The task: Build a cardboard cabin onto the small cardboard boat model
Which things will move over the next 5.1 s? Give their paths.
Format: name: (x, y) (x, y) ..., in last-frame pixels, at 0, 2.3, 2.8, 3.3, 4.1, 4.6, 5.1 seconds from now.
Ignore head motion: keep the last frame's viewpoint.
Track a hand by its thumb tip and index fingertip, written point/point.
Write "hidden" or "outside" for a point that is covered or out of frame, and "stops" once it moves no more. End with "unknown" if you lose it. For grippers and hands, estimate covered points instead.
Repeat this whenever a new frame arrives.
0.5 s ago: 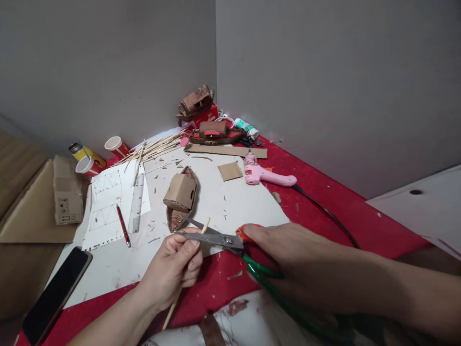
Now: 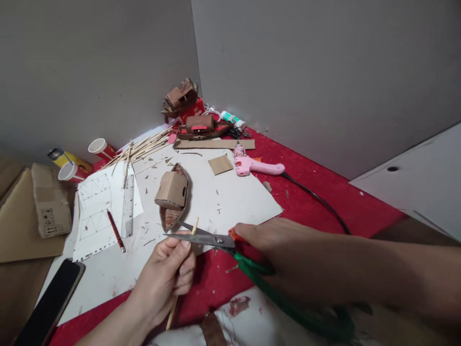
scissors with red and green handles: (223, 241) hidden hidden (160, 253) (148, 260) (158, 261) (169, 261)
long wooden skewer: (181, 279) (130, 293) (139, 298) (132, 297) (117, 307) (96, 296) (104, 305)
left hand: (194, 239)/(185, 258) (139, 252)/(146, 271) (149, 254)/(156, 269) (142, 254)/(156, 263) (127, 256)/(147, 264) (98, 238)/(108, 243) (128, 260)/(144, 268)

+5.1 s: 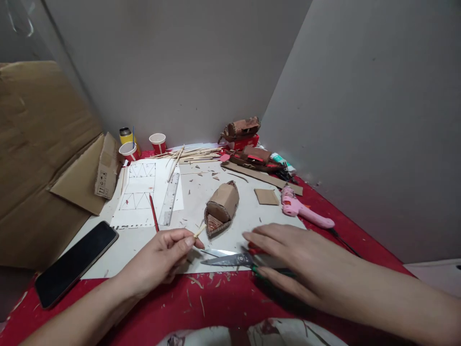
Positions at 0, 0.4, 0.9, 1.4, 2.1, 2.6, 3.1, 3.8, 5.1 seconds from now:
scissors with red and green handles: (247, 254) (264, 258) (264, 258) (264, 258) (264, 258) (256, 261) (271, 265) (252, 272) (244, 255)
long wooden skewer: (164, 269) (164, 266) (166, 247) (166, 260) (151, 256) (148, 253) (159, 276) (185, 307) (191, 295)
left hand: (198, 238)/(201, 253) (218, 257)/(210, 275) (210, 246)/(210, 255) (214, 256)/(207, 273) (188, 237)/(191, 245) (181, 235)/(184, 234) (186, 228)/(187, 234) (214, 250)/(216, 264) (219, 249)/(211, 276)

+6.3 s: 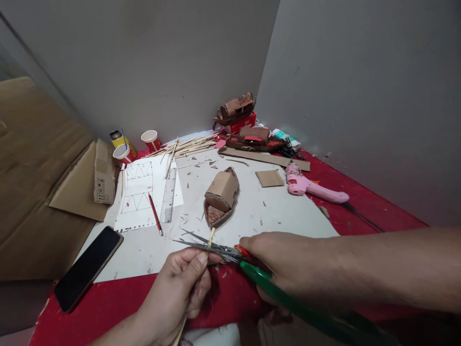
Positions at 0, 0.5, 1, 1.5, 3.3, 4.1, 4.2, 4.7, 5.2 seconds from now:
scissors with red and green handles: (232, 254) (229, 256) (226, 250) (228, 254) (239, 246) (244, 245) stops
long wooden skewer: (193, 293) (190, 288) (190, 285) (191, 283) (157, 288) (181, 269) (180, 266) (184, 263) (163, 298)
left hand: (212, 250)/(219, 260) (210, 257)/(217, 268) (207, 249)/(213, 261) (209, 252)/(216, 264) (173, 244)/(182, 250) (233, 253)/(237, 280) (230, 254)/(232, 277) (227, 239)/(223, 257) (180, 240)/(184, 222)
right hand: (257, 290)/(262, 291) (277, 298)/(262, 285) (257, 280)/(253, 275) (266, 286)/(259, 278) (272, 256)/(263, 247) (241, 258)/(247, 269) (241, 258)/(249, 267) (236, 243)/(250, 254) (230, 240)/(231, 246)

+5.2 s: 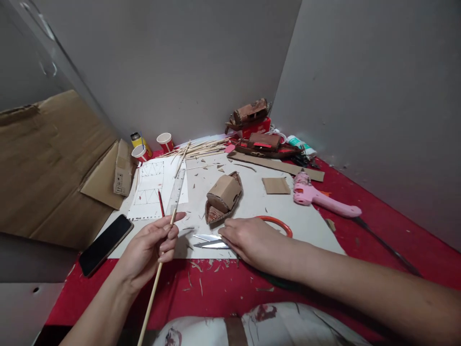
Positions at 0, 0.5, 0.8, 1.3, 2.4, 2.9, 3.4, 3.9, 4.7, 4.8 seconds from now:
scissors with red and green handles: (241, 244) (241, 244) (241, 244) (253, 255) (220, 239) (219, 247) (221, 250) (226, 250) stops
long wooden skewer: (158, 271) (162, 261) (161, 256) (161, 254) (168, 260) (170, 265) (171, 272) (177, 269) (183, 272) (182, 270)
left hand: (177, 228)/(184, 216) (180, 223)/(185, 221) (179, 225)/(183, 216) (174, 221)/(183, 220) (184, 236)/(191, 248) (192, 247)/(190, 262) (191, 246)/(193, 271) (194, 244)/(194, 265) (199, 250)/(209, 266) (199, 249)/(208, 264)
right hand: (226, 238)/(227, 244) (222, 241)/(225, 240) (265, 255)/(245, 233) (285, 267)/(260, 250) (231, 273)/(219, 240) (228, 269)/(216, 245) (241, 274)/(222, 256) (242, 276)/(234, 261) (252, 288)/(240, 264) (248, 277)/(239, 261)

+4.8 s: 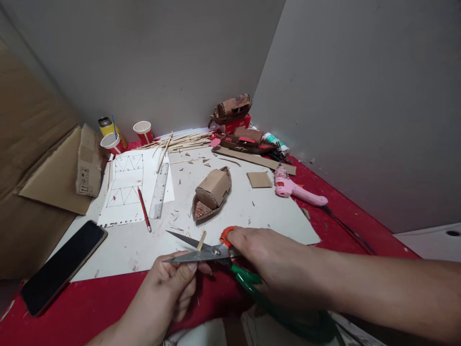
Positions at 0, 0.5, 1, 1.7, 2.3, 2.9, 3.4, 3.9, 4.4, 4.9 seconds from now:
scissors with red and green handles: (220, 253) (213, 242) (213, 247) (199, 230) (237, 242) (238, 237) stops
long wooden skewer: (180, 290) (177, 282) (178, 285) (174, 280) (144, 260) (170, 270) (171, 246) (163, 236) (118, 191) (138, 170)
short wooden skewer piece: hidden hidden hidden hidden hidden hidden hidden (222, 228) (231, 236) (239, 223)
left hand: (200, 260)/(209, 275) (194, 250)/(195, 264) (190, 253)/(196, 265) (189, 234)/(190, 244) (152, 216)/(155, 221) (210, 256)/(213, 275) (210, 243)/(204, 259) (202, 216)/(198, 229) (147, 179)/(149, 175) (230, 215)/(232, 209)
right hand: (249, 280)/(237, 262) (240, 265)/(225, 252) (256, 283)/(244, 274) (219, 242)/(217, 233) (263, 254)/(259, 249) (224, 252)/(222, 246) (220, 244)/(227, 247) (227, 230)/(235, 244) (243, 238)/(234, 250) (241, 225)/(246, 231)

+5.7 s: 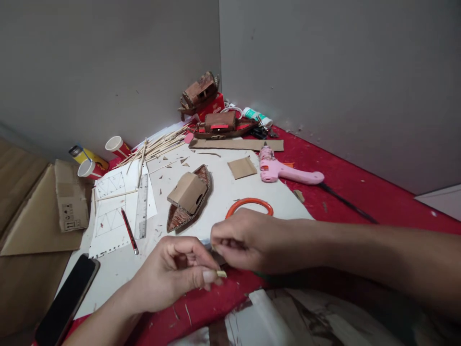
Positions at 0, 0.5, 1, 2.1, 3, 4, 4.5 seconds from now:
short wooden skewer piece: (220, 274) (201, 229) (211, 192) (203, 197) (211, 193) (133, 229) (152, 265)
left hand: (217, 273)/(215, 272) (199, 235)/(187, 230) (181, 215)/(176, 201) (197, 212)/(183, 183) (195, 213)/(179, 182) (135, 232)/(134, 231) (153, 269)/(153, 266)
right hand: (222, 247)/(232, 257) (207, 240)/(201, 235) (211, 196)/(211, 199) (203, 198)/(202, 200) (211, 202)/(213, 202) (262, 247)/(245, 241) (269, 250)/(243, 249)

